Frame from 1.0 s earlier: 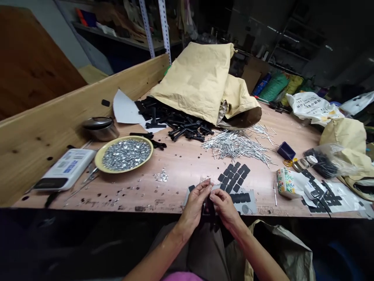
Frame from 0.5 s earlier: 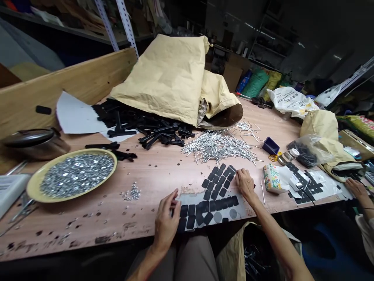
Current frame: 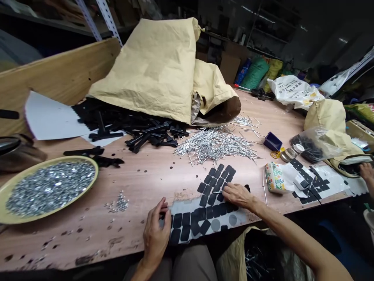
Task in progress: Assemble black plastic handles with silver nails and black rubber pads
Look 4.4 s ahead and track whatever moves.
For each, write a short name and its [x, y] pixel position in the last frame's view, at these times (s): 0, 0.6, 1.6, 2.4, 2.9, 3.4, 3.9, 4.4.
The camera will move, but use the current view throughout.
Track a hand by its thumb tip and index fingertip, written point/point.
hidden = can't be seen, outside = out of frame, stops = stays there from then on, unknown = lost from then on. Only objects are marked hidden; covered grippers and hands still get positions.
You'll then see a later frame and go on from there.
bunch of black plastic handles: [107, 162] [107, 162] [107, 162] [100, 148] [154, 159] [140, 191] [126, 190] [130, 184]
right hand: [231, 179]/[229, 183] [226, 185]/[226, 189] [195, 161]/[193, 163] [101, 154]/[90, 150] [167, 164]/[157, 158] [172, 164]/[176, 161] [153, 157]/[156, 159] [145, 149]/[146, 151]

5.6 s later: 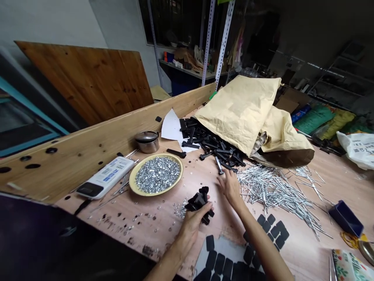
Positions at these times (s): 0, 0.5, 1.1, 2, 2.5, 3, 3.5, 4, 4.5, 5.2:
bunch of black plastic handles: [200, 204] [215, 222] [222, 233] [229, 236] [223, 224] [229, 232] [233, 244] [226, 234] [218, 214] [232, 226]
silver nail: hidden hidden hidden hidden hidden [251, 217] [253, 238] hidden hidden hidden
left hand: [213, 203]/[209, 198] [220, 225]/[220, 210] [233, 235]/[232, 229] [240, 244]/[237, 236] [234, 235]/[231, 232] [233, 237]/[234, 234] [235, 254]/[233, 251] [231, 239]/[228, 235] [229, 223]/[228, 217] [233, 234]/[233, 227]
right hand: [220, 178]/[220, 174] [228, 209]/[226, 198] [265, 204]/[263, 206] [265, 243]/[263, 243] [248, 195]/[244, 199] [261, 208]/[265, 200] [261, 234]/[259, 232] [251, 206]/[248, 204] [246, 197]/[242, 196] [253, 220]/[253, 216]

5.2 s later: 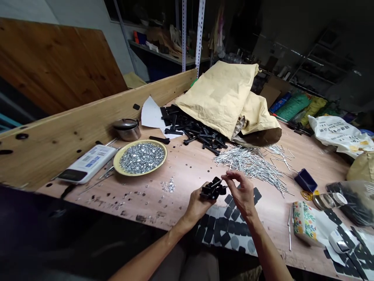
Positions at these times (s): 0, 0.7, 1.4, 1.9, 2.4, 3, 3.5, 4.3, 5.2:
bunch of black plastic handles: [213, 190] [214, 192] [215, 189] [213, 189] [212, 180] [208, 180] [215, 182] [217, 185] [210, 181]
left hand: [213, 196]/[214, 192] [215, 193]/[215, 192] [219, 190]/[217, 187] [219, 191]/[218, 188] [217, 186]/[217, 182] [216, 185]/[215, 186] [216, 189]/[216, 186] [214, 191]/[214, 185] [213, 187]/[211, 186]
right hand: [225, 178]/[225, 176] [223, 183]/[219, 182] [225, 181]/[222, 179] [222, 187]/[214, 183] [232, 164]/[231, 166] [233, 159]/[235, 148] [227, 175]/[228, 169] [224, 190]/[217, 181] [232, 167]/[229, 166]

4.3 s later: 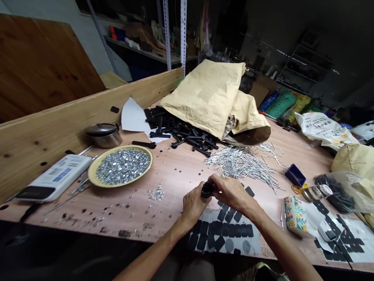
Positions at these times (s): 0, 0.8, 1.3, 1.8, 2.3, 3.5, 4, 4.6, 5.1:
bunch of black plastic handles: [207, 190] [201, 187] [207, 190] [210, 188] [210, 185] [205, 185] [208, 183] [192, 174] [198, 173]
left hand: [204, 196]/[205, 189] [203, 191]/[201, 191] [203, 197]/[204, 190] [209, 196]/[209, 191] [216, 196]/[214, 185] [216, 190]/[215, 182] [222, 193]/[218, 183] [203, 177]/[200, 179] [202, 174]/[202, 169]
right hand: [215, 194]/[206, 186] [222, 169]/[220, 168] [216, 184]/[214, 185] [219, 192]/[217, 170] [203, 189]/[220, 172] [218, 190]/[218, 177] [228, 190]/[216, 173] [217, 195]/[215, 188] [209, 191]/[207, 184]

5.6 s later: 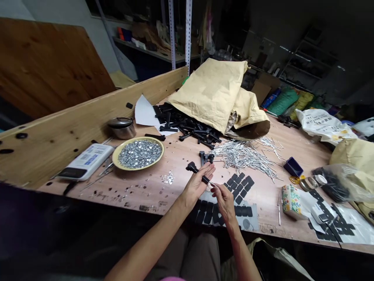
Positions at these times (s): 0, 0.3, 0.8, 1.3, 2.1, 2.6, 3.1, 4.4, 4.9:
black plastic handle with nail: [199, 174] [227, 200] [166, 212] [148, 206] [174, 213] [176, 220] [181, 218] [202, 213] [213, 221]
left hand: [210, 165]/[211, 160] [235, 223]/[234, 224] [177, 195]/[176, 200] [158, 190]/[162, 189] [189, 200]/[197, 193] [195, 209]/[203, 203] [200, 210]/[208, 206] [213, 209]/[219, 207] [219, 199]/[217, 194]
right hand: [215, 187]/[209, 186] [244, 201]/[242, 209] [185, 180]/[184, 184] [179, 177]/[173, 180] [197, 192]/[199, 190] [201, 201]/[197, 200] [207, 205]/[207, 209] [223, 200]/[222, 211] [216, 206]/[213, 209]

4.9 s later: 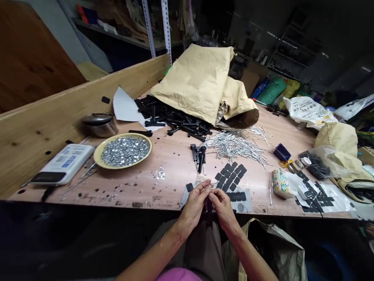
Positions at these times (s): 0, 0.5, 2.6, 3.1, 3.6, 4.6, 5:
black plastic handle with nail: [209, 206] [258, 180] hidden hidden hidden hidden hidden
black plastic handle with nail: hidden hidden [200, 161] [200, 161] [180, 198] [134, 200] [160, 199]
left hand: [213, 186]/[211, 182] [188, 185]/[187, 179] unknown
right hand: [210, 193]/[208, 196] [247, 174]/[242, 177] [201, 176]/[201, 181] [201, 171]/[199, 175] [195, 192]/[200, 192] [166, 163]/[163, 165] [182, 175]/[187, 173]

